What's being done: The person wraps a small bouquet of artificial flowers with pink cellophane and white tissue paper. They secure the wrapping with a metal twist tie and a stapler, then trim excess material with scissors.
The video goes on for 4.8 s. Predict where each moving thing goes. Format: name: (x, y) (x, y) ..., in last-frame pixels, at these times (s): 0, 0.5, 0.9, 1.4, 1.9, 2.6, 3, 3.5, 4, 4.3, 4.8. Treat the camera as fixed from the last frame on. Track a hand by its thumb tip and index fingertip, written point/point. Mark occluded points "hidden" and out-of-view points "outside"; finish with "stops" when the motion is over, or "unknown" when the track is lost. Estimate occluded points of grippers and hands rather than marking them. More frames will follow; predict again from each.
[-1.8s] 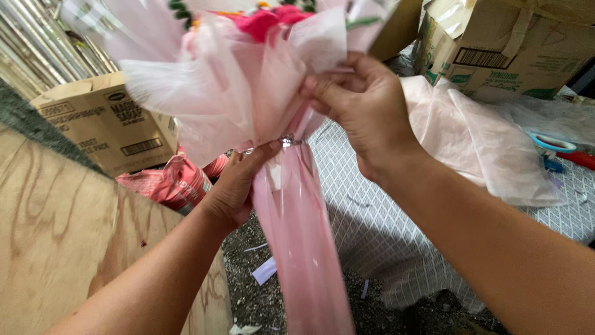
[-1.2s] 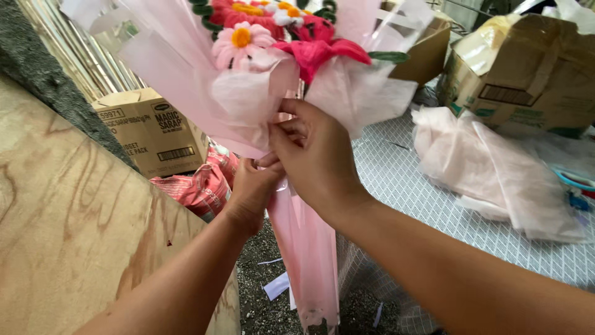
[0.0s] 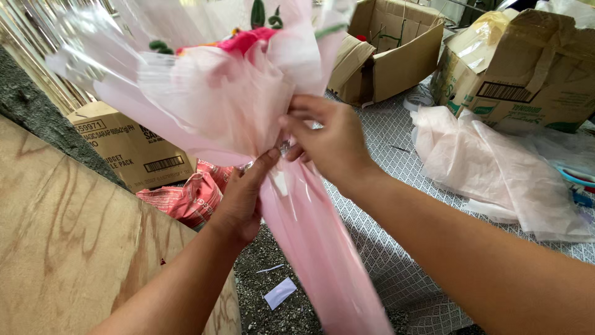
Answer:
flower bouquet in pink cellophane: (270, 158) (280, 163) (279, 166) (262, 155) (268, 149) (305, 126) (319, 116) (296, 113) (298, 107) (315, 105) (316, 103)
small folded white tissue piece: (293, 70) (318, 92) (314, 94) (401, 94) (390, 162) (390, 162) (390, 162) (390, 162) (384, 118) (377, 136) (377, 136)
left hand: (274, 153)/(283, 148) (287, 162)/(283, 151) (286, 167)/(286, 154) (269, 159)/(275, 154) (276, 145)/(278, 137) (310, 127)/(305, 127) (322, 123)/(318, 124) (299, 108)/(291, 119) (305, 106)/(289, 109) (322, 101)/(310, 105) (319, 102)/(309, 105)
right hand: (283, 121)/(281, 109) (282, 150)/(298, 153) (283, 153)/(288, 154) (395, 141)/(400, 149) (279, 151)/(283, 138) (306, 117)/(307, 111) (318, 99)/(316, 90) (377, 195)/(390, 159) (381, 125)/(380, 100) (332, 70)/(323, 56) (349, 38)/(334, 22)

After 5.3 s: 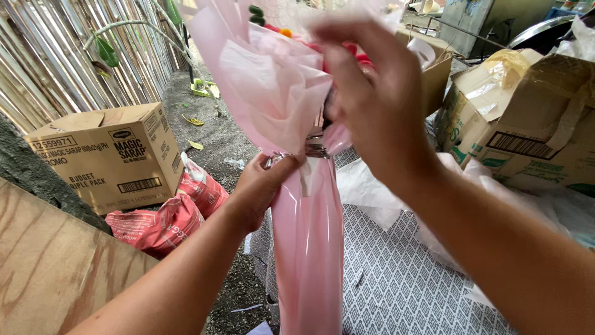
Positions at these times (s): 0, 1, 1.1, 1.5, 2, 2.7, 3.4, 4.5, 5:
flower bouquet in pink cellophane: (299, 154) (327, 143) (334, 142) (342, 150) (325, 145) (290, 166) (293, 167) (282, 178) (314, 164)
stack of pale pink tissue sheets: (493, 205) (493, 205) (493, 205) (493, 205) (493, 205) (466, 203) (376, 217) (375, 232) (412, 255)
left hand: (300, 155)/(292, 153) (326, 142)/(326, 153) (333, 143)/(333, 154) (344, 149)/(334, 152) (324, 143)/(316, 148) (292, 157)/(286, 172) (293, 160)/(287, 167) (281, 174)/(277, 184) (316, 161)/(308, 170)
right hand: (334, 60)/(314, 37) (346, 132)/(342, 124) (345, 135)/(344, 127) (347, 136)/(343, 132) (412, 165)/(419, 143) (446, 198)/(449, 195) (427, 192)/(442, 180) (389, 168)/(388, 152) (498, 289)/(502, 251)

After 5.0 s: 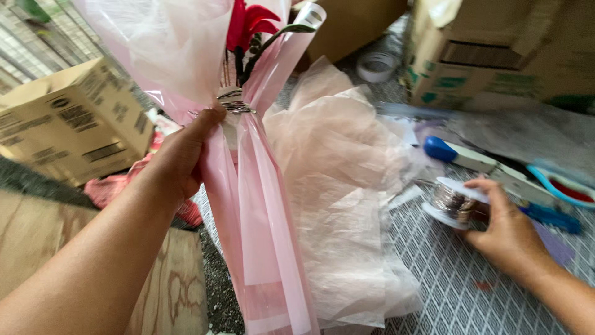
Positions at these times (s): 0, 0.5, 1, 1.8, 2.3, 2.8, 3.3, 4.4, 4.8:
flower bouquet in pink cellophane: (226, 114) (239, 105) (207, 95) (211, 105) (212, 103) (220, 94) (207, 102) (131, 151) (116, 159)
white spool of silver twist tie: (456, 204) (340, 245) stops
silver twist tie: (423, 182) (428, 184) outside (270, 138) (226, 102) (210, 83) (234, 112) (150, 146) (97, 169)
left hand: (219, 110)/(227, 122) (235, 96)/(241, 108) (205, 84)/(218, 100) (213, 99)/(225, 110) (212, 95)/(233, 110) (214, 89)/(236, 106) (183, 90)/(219, 100) (131, 171)/(150, 127) (118, 174)/(136, 135)
right hand: (465, 230)/(474, 187) (430, 189)/(437, 191) (500, 40)/(487, 41) (215, 89)/(216, 100) (217, 83)/(221, 88) (227, 88)/(240, 91) (273, 125)/(276, 135) (271, 91)/(287, 119) (126, 61)/(149, 84)

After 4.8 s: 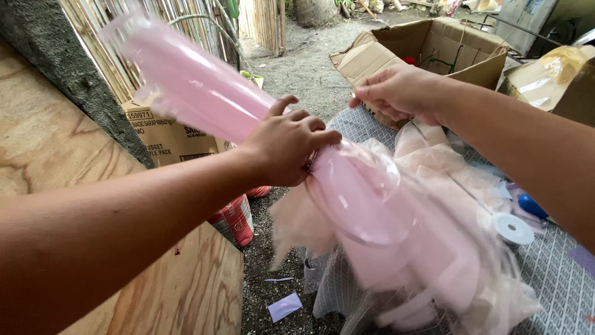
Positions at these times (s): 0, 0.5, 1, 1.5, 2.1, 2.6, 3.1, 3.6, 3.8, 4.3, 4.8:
flower bouquet in pink cellophane: (316, 154) (335, 175) (328, 173) (313, 147) (336, 174) (337, 180) (360, 175) (350, 195) (319, 213) (284, 213) (309, 221)
silver twist tie: (318, 156) (336, 190) (333, 187) (364, 131) (355, 173) (363, 183) (380, 179) (361, 201) (354, 212) (337, 237) (335, 207)
left hand: (310, 165)/(341, 140) (324, 183)/(341, 131) (316, 188)/(319, 159) (312, 163)/(297, 142) (333, 194)/(312, 172) (343, 184)/(320, 187) (350, 169)/(356, 189) (335, 189)/(347, 209) (316, 208)/(320, 211) (269, 242)/(309, 207) (294, 246)/(312, 225)
right hand: (355, 93)/(351, 109) (359, 152)/(356, 156) (413, 161)/(415, 157) (472, 176)/(456, 186) (378, 127)/(362, 139) (410, 204)/(396, 217) (415, 201)/(402, 214) (388, 222)/(373, 234) (390, 243)/(382, 254) (428, 224)/(422, 236) (424, 179)/(415, 186)

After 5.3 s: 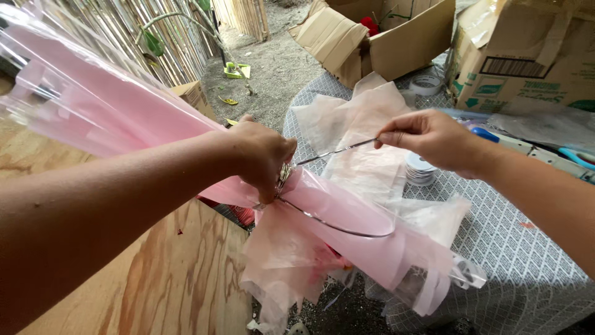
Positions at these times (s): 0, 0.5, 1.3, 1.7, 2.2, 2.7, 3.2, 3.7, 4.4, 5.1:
flower bouquet in pink cellophane: (274, 179) (292, 194) (296, 189) (286, 188) (262, 171) (264, 164) (262, 160) (252, 161) (257, 163) (242, 128)
silver twist tie: (290, 169) (308, 190) (310, 186) (301, 183) (276, 164) (279, 161) (273, 158) (263, 155) (270, 161) (248, 124)
blue-handled scissors: (572, 155) (572, 155) (546, 176) (472, 201) (516, 179) (355, 182) (451, 183) (449, 176) stops
left hand: (257, 200)/(279, 164) (287, 209)/(304, 183) (289, 203)/(303, 186) (273, 201)/(291, 183) (244, 184)/(271, 160) (248, 176)/(273, 156) (242, 174)/(272, 151) (233, 176)/(258, 154) (244, 169)/(280, 152) (124, 186)/(98, 164)
right hand: (386, 141)/(377, 142) (468, 144)/(469, 137) (524, 191)/(533, 184) (487, 221)/(506, 185) (512, 189)/(502, 171) (343, 173)/(350, 195) (443, 186)/(453, 171) (278, 166)/(281, 167) (280, 156)/(276, 154) (264, 124)/(265, 127)

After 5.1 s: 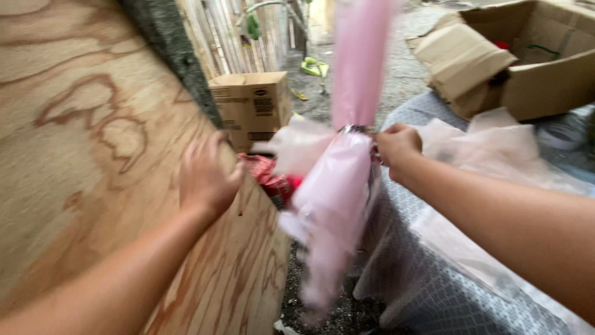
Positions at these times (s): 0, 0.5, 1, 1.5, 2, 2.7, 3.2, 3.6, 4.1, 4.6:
flower bouquet in pink cellophane: (353, 133) (356, 108) (345, 114) (301, 116) (304, 124) (340, 119) (367, 119) (366, 122) (387, 117) (446, 103)
silver twist tie: (361, 130) (358, 108) (349, 127) (306, 129) (318, 123) (362, 119) (384, 123) (385, 124) (400, 123) (460, 111)
left hand: (241, 164)/(224, 136) (330, 198)/(331, 204) (334, 143)/(335, 126) (287, 132)/(289, 120) (301, 114)/(269, 113) (353, 123)/(314, 110) (392, 126)/(340, 118) (383, 127)/(341, 109) (404, 129)/(353, 103) (460, 123)/(407, 78)
right hand: (378, 135)/(379, 139) (363, 110)/(359, 109) (357, 120)/(347, 118) (315, 119)/(308, 123) (329, 121)/(326, 116) (382, 125)/(372, 123) (402, 148)/(403, 152) (408, 128)/(407, 139) (421, 135)/(420, 143) (472, 125)/(477, 130)

